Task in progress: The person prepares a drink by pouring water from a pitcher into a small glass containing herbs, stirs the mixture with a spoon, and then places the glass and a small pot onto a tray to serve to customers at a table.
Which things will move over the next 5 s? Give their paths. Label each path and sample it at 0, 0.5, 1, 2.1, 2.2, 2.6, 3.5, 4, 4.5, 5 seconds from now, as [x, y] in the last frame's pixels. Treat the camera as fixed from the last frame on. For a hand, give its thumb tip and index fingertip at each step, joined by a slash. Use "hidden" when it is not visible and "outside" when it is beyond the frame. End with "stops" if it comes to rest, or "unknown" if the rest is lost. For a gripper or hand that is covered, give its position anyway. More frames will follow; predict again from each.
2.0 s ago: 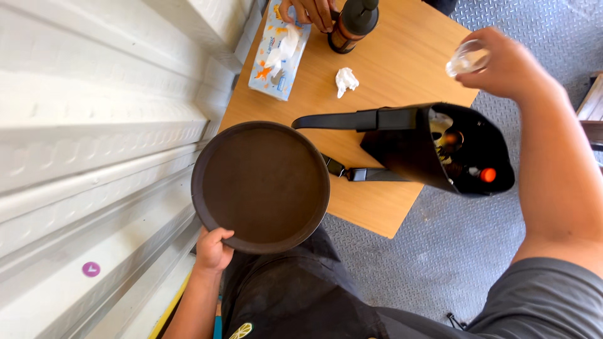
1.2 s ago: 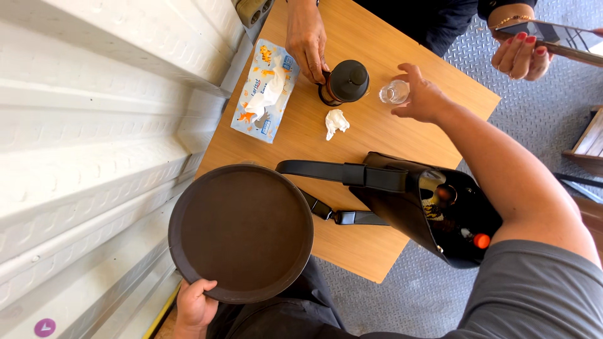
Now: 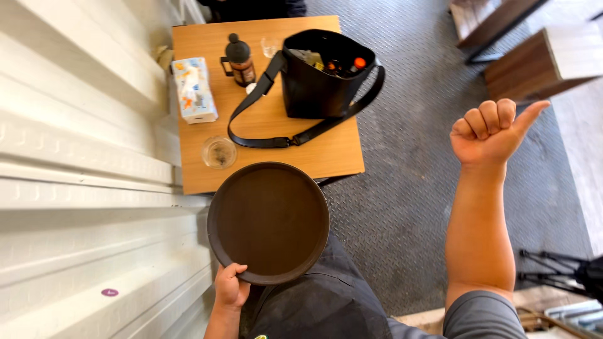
round dark brown serving tray: [269, 223] [271, 188] [278, 179] [275, 168] [276, 170] [276, 175] [268, 215] [261, 234] [269, 223] [253, 227]
left hand: [241, 266]/[238, 240] [259, 228]/[252, 213] [271, 214]/[264, 202] [269, 191]/[261, 180] [268, 197]/[259, 186] [272, 206]/[264, 195] [278, 252]/[267, 243] [268, 274]/[257, 263] [254, 264]/[252, 248] [250, 269]/[244, 256]
right hand: [548, 105]/[501, 133] outside/[453, 31] outside/[470, 2] outside outside/[549, 6] [466, 119]/[459, 125] [173, 2]/[145, 4] [251, 143]/[218, 144] [357, 246]/[333, 250] [295, 213]/[279, 209]

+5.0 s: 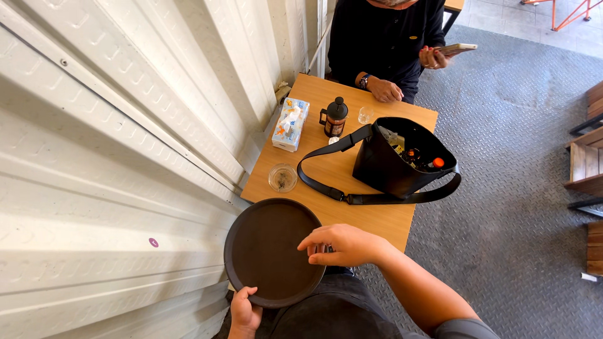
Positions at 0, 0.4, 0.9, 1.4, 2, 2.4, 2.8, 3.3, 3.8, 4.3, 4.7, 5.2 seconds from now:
round dark brown serving tray: [275, 252] [292, 243] [309, 241] [296, 258] [311, 279] [326, 323] outside outside outside outside outside outside
left hand: [252, 287]/[254, 272] [268, 275]/[270, 261] [283, 272]/[286, 256] [275, 294]/[275, 280] [292, 311]/[293, 305] [298, 331]/[297, 325] outside outside outside outside outside outside
right hand: [313, 260]/[303, 249] [334, 246]/[324, 233] [346, 253]/[338, 238] [342, 231]/[346, 224] [334, 245]/[333, 247] [357, 313]/[352, 306] outside outside outside outside outside outside

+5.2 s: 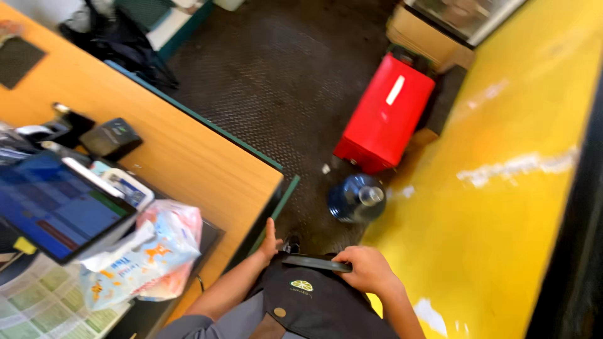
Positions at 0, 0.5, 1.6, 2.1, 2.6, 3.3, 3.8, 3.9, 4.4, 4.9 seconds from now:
round dark brown serving tray: [317, 265] [302, 169] [300, 126] [271, 109] [237, 17] [153, 48] [154, 71] [165, 92] [212, 143] [183, 142]
green swinging half door: [269, 221] [252, 258] [286, 323] outside stops
left hand: [268, 216]/[272, 221] [263, 212]/[270, 218] outside [298, 191]/[293, 187] [244, 68]/[248, 64] [183, 77]/[181, 74] [195, 110]/[192, 107] [209, 122]/[205, 122] [253, 156]/[253, 174] [191, 140]/[176, 147]
right hand: [335, 269]/[334, 263] [320, 155]/[312, 157] [301, 106]/[294, 113] [270, 78]/[267, 82] outside outside [141, 16]/[123, 27] [144, 38]/[129, 53] [185, 101]/[181, 118] [171, 75]/[163, 91]

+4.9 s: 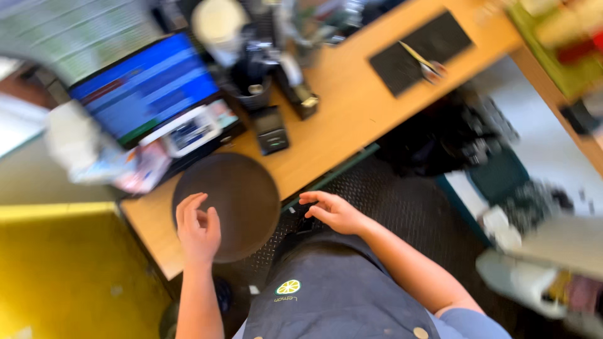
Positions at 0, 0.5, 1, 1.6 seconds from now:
left hand: [213, 209]/[206, 195] [411, 237]/[424, 232] [564, 307]/[578, 306] outside
right hand: [313, 209]/[304, 193] [433, 259]/[430, 244] outside outside

